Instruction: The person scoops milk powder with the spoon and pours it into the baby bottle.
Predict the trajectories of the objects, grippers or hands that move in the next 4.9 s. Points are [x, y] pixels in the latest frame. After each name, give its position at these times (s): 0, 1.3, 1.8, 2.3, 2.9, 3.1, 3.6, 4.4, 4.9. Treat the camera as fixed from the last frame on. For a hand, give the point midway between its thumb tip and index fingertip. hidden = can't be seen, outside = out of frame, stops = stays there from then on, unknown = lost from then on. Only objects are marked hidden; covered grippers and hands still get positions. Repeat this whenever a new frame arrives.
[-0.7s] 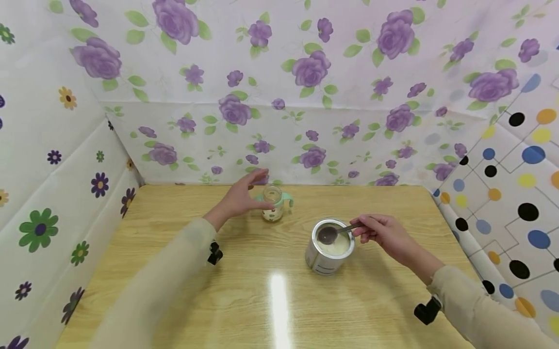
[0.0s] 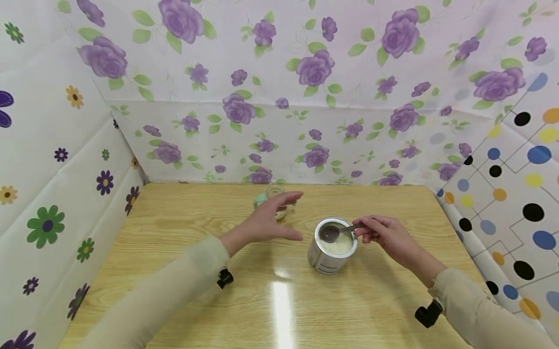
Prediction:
left hand: [299, 213] [328, 238] stops
right hand: [353, 220] [352, 221] [351, 220] [348, 233] [351, 230] [356, 226] [363, 225] stops

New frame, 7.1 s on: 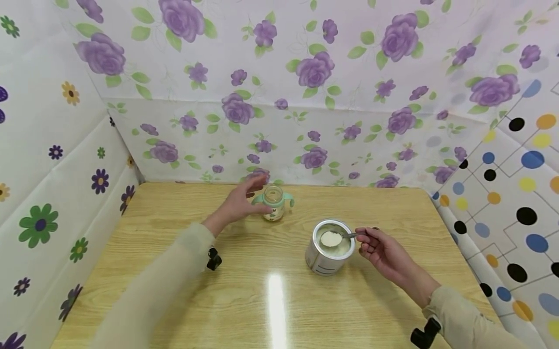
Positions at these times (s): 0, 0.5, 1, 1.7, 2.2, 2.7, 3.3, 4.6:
metal spoon: [348, 236] [348, 236] [349, 236] [330, 187] [303, 171] [296, 177] [288, 182] [287, 187]
right hand: [358, 228] [357, 228] [359, 227] [341, 178] [314, 162] [302, 168] [293, 173] [289, 175]

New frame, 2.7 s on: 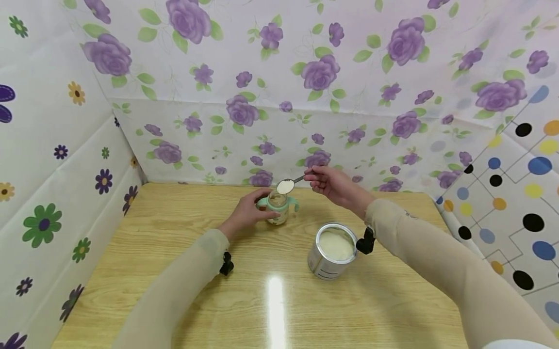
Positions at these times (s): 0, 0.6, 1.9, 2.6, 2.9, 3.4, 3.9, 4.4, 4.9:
metal spoon: [300, 179] [291, 185] [290, 190] [291, 190] [291, 190] [291, 189] [293, 184] [292, 185] [303, 177]
right hand: [306, 170] [297, 176] [292, 178] [293, 182] [294, 182] [291, 180] [296, 173] [295, 177] [312, 168]

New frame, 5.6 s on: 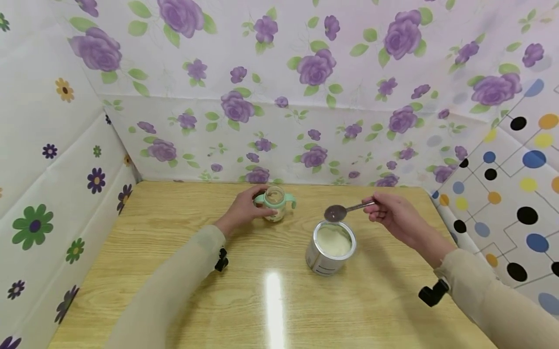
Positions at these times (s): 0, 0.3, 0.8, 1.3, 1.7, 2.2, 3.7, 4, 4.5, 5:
metal spoon: [354, 207] [351, 224] [347, 231] [347, 232] [347, 231] [348, 232] [348, 243] [347, 241] [351, 234] [352, 234]
left hand: [272, 200] [272, 199] [272, 190] [298, 212] [315, 233] [323, 240] stops
right hand: [363, 198] [360, 214] [354, 221] [352, 223] [352, 224] [354, 223] [350, 236] [354, 232] [361, 230] [361, 229]

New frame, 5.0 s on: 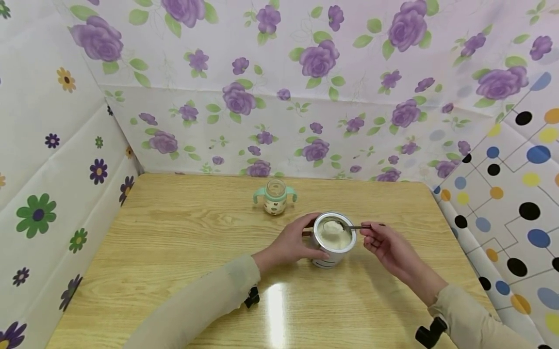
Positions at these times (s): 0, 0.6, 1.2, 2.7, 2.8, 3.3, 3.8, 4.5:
metal spoon: [353, 228] [352, 230] [352, 231] [350, 232] [350, 232] [353, 230] [347, 190] [297, 166]
left hand: [323, 233] [323, 233] [323, 234] [275, 190] stops
right hand: [362, 223] [362, 225] [361, 224] [360, 225] [361, 225] [365, 222] [360, 183] [306, 157]

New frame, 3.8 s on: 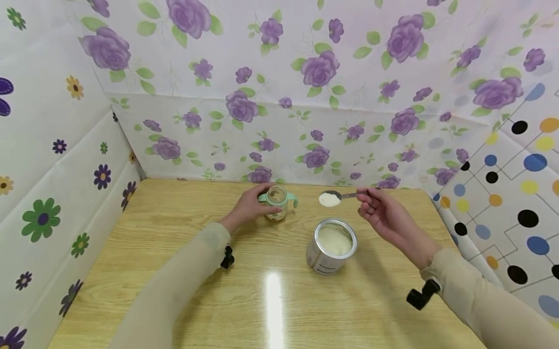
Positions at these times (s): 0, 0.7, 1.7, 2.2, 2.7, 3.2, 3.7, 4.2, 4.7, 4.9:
metal spoon: [348, 196] [298, 172] [289, 183] [289, 185] [290, 186] [289, 187] [290, 187] [292, 181] [308, 174] [331, 185]
right hand: [360, 189] [307, 163] [294, 170] [291, 174] [293, 179] [293, 180] [294, 179] [296, 169] [319, 164] [342, 175]

